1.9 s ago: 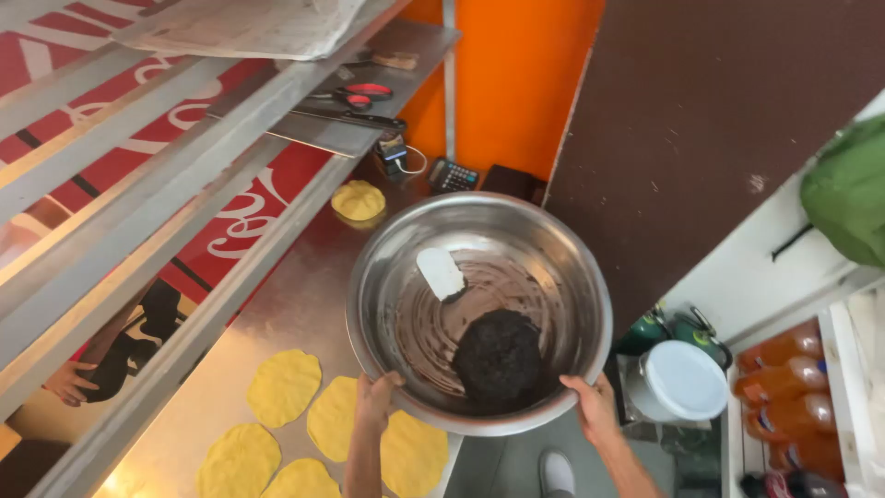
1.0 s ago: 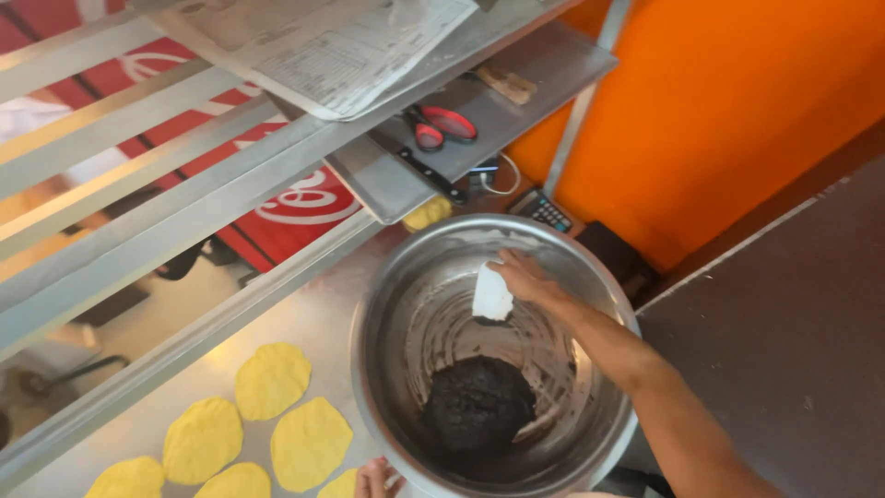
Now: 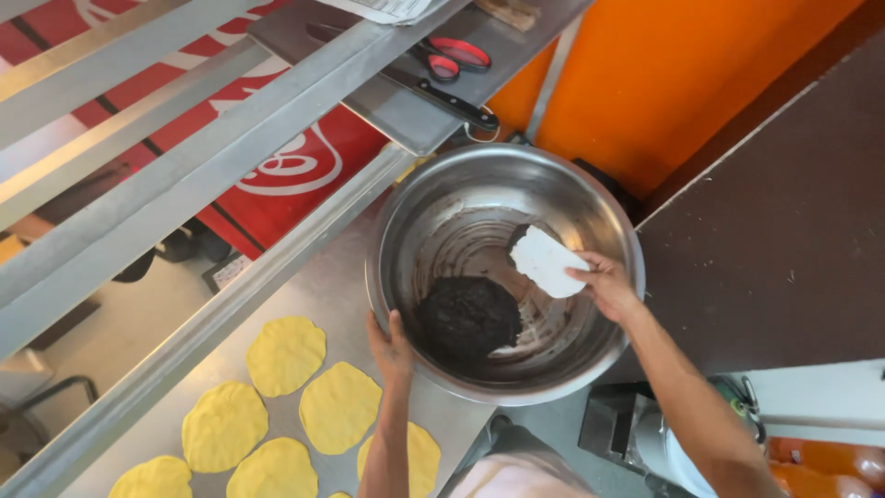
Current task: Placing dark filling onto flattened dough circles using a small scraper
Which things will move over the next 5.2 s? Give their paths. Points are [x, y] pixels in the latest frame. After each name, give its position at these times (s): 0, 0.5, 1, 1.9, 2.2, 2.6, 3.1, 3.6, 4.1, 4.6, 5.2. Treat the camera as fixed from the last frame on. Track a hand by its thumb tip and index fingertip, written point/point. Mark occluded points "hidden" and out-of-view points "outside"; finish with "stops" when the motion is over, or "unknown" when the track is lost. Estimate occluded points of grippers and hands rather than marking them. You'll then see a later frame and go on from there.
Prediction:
white plastic scraper: [549, 261] [541, 301] [531, 313] [481, 338] [475, 377] [422, 434] [414, 439] [409, 430] [509, 314] [473, 327] [464, 325]
left hand: [393, 312]/[376, 308] [426, 349]/[398, 337] [413, 345]/[378, 341] [398, 363]/[400, 347] outside outside outside outside [385, 459]/[385, 442] [443, 390]/[401, 367] [412, 439]/[393, 398]
right hand: [566, 271]/[569, 255] [556, 301]/[548, 286] [549, 315]/[537, 302] [488, 332]/[482, 325] [481, 399]/[473, 381] [438, 488]/[420, 478] [436, 489]/[408, 492] [409, 491]/[404, 475] [517, 330]/[520, 322] [472, 320]/[477, 320] [455, 331]/[452, 322]

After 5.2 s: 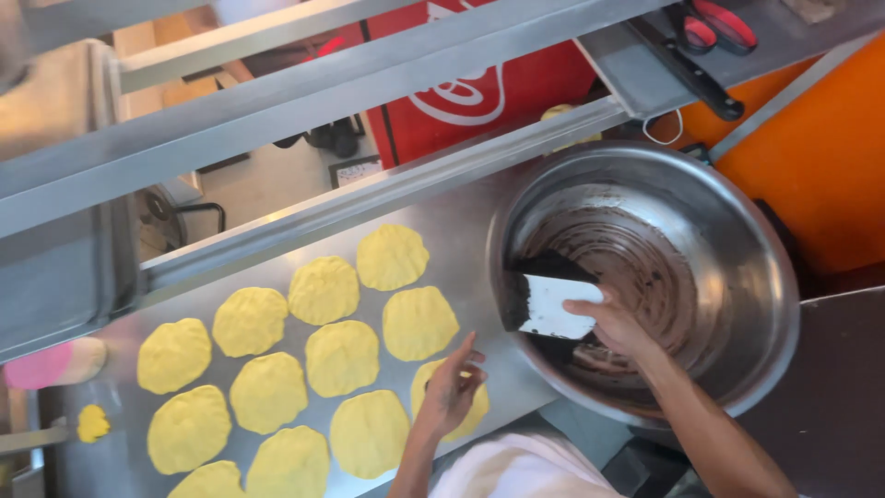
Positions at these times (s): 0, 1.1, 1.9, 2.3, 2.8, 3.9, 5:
white plastic scraper: [559, 307] [463, 310] [589, 319] [578, 332] [412, 250] [627, 299] [584, 321]
left hand: [476, 380]/[477, 337] [381, 379]/[383, 359] [543, 366]/[507, 335] [537, 368]/[499, 341] [371, 418]/[364, 388] [523, 375]/[500, 338] [535, 362]/[512, 327]
right hand: [563, 306]/[563, 296] [490, 321]/[475, 309] [590, 316]/[580, 312] [576, 327]/[574, 324] [421, 257]/[414, 242] [647, 302]/[630, 295] [590, 317]/[588, 314]

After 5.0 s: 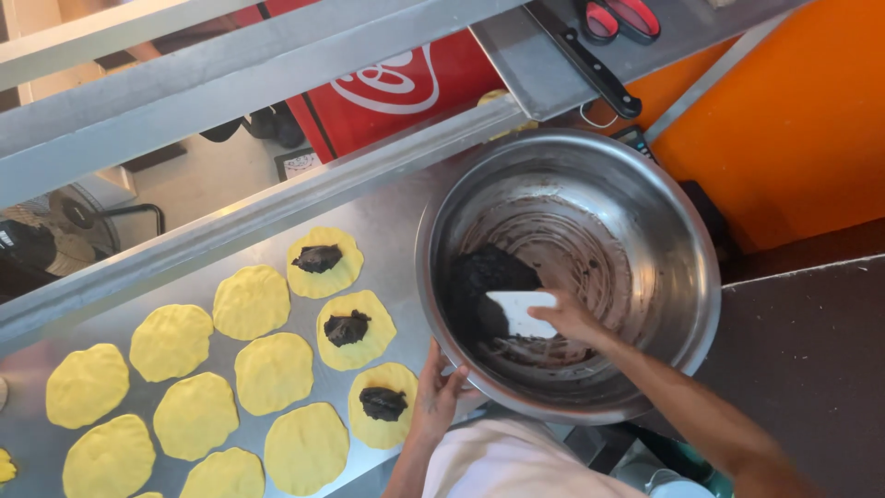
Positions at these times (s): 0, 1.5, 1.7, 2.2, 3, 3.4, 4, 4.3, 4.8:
white plastic scraper: [524, 313] [241, 284] [389, 285] [540, 276] [500, 308] [522, 298] [488, 302] [498, 312] [222, 406]
left hand: [466, 364]/[445, 327] [281, 441]/[280, 414] [330, 420]/[332, 392] [464, 383]/[430, 351] [464, 375]/[432, 345] [466, 376]/[437, 343] [471, 379]/[442, 348] [451, 406]/[437, 356] outside/[202, 483]
right hand: [529, 309]/[528, 306] [252, 287]/[258, 279] [406, 291]/[399, 279] [572, 272]/[542, 273] [517, 312]/[507, 301] [530, 293]/[527, 276] [489, 300]/[485, 291] [503, 312]/[501, 309] [266, 413]/[229, 408]

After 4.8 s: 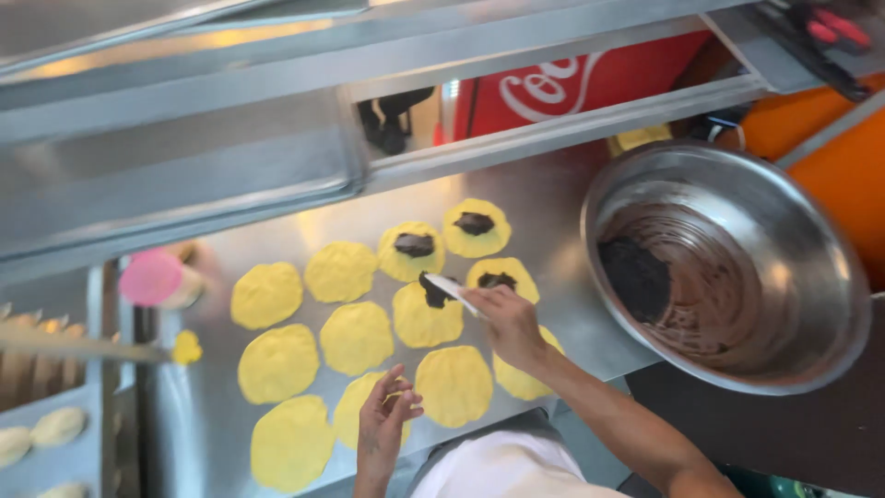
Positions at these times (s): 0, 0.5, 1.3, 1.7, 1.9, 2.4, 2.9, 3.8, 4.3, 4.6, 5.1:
white plastic scraper: [452, 292] [432, 303] [650, 271] [648, 286] [664, 290] [457, 396] [463, 386] [627, 246] [650, 283] [495, 354] [371, 420]
left hand: [409, 392]/[403, 368] [421, 394]/[420, 373] [624, 323]/[587, 297] [631, 319]/[600, 291] [607, 348]/[588, 311] [405, 478]/[399, 454] [429, 442]/[419, 419] [624, 312]/[592, 277] [601, 341]/[585, 299] [456, 463]/[445, 432] outside
right hand: [484, 307]/[463, 293] [463, 302]/[445, 300] [656, 270]/[649, 269] [652, 279]/[638, 276] [669, 285]/[649, 280] [492, 398]/[467, 400] [483, 390]/[470, 390] [628, 243]/[624, 242] [657, 281]/[638, 272] [498, 360]/[491, 345] [388, 413]/[373, 414]

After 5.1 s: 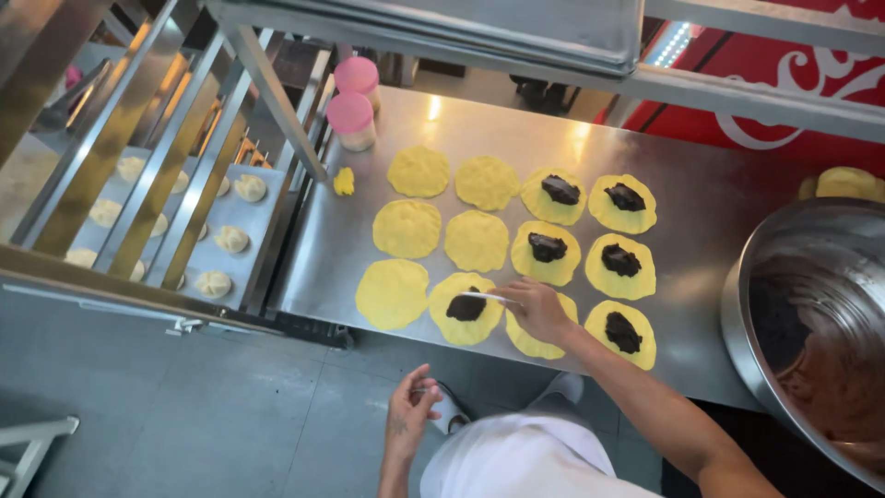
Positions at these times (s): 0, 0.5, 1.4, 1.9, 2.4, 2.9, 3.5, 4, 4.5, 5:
white plastic scraper: [484, 296] [539, 287] [774, 314] [778, 328] [524, 220] [476, 222] [819, 314] [804, 288] [770, 333] [595, 196]
left hand: [435, 387]/[427, 366] [450, 351]/[443, 338] [733, 342]/[724, 298] [710, 349]/[712, 304] [470, 326]/[469, 305] [449, 322]/[446, 304] [609, 323]/[604, 302] [744, 328]/[729, 285] [728, 330]/[732, 286] [516, 311]/[514, 284]
right hand: [500, 298]/[488, 292] [557, 298]/[554, 287] [777, 311]/[774, 308] [784, 324]/[766, 311] [534, 237]/[527, 220] [496, 235]/[480, 226] [833, 322]/[841, 317] [808, 283]/[811, 282] [778, 332]/[760, 325] [601, 201]/[600, 191]

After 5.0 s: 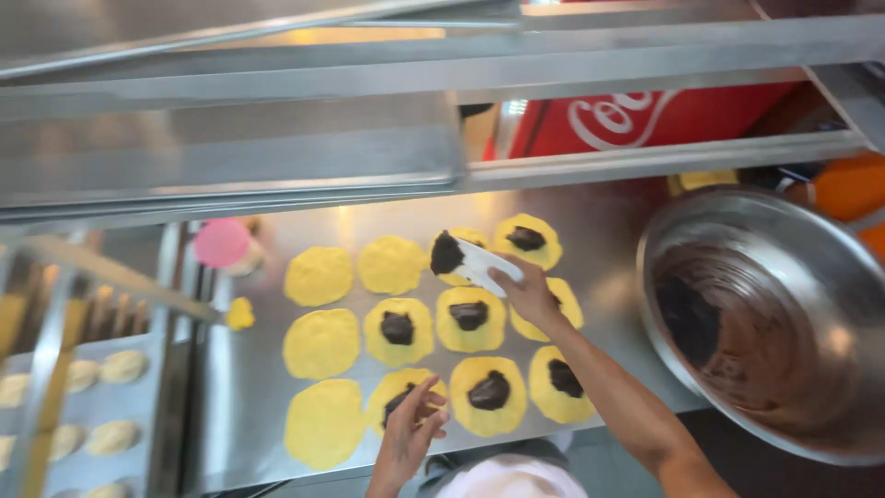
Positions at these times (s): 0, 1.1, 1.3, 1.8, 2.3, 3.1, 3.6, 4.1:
white plastic scraper: [485, 267] [759, 334] [742, 328] [679, 299] [690, 322] [484, 288] [349, 265] [768, 330]
left hand: [446, 412]/[438, 379] [584, 381]/[579, 347] [662, 362]/[635, 319] [661, 355]/[632, 311] [606, 381]/[593, 336] [355, 484]/[339, 469] [367, 436]/[355, 416] [639, 361]/[616, 328]
right hand: [492, 272]/[490, 259] [771, 336]/[774, 330] [755, 327]/[756, 325] [681, 295]/[676, 290] [692, 321]/[680, 306] [318, 267]/[309, 270] [360, 269]/[357, 262] [781, 329]/[782, 326]

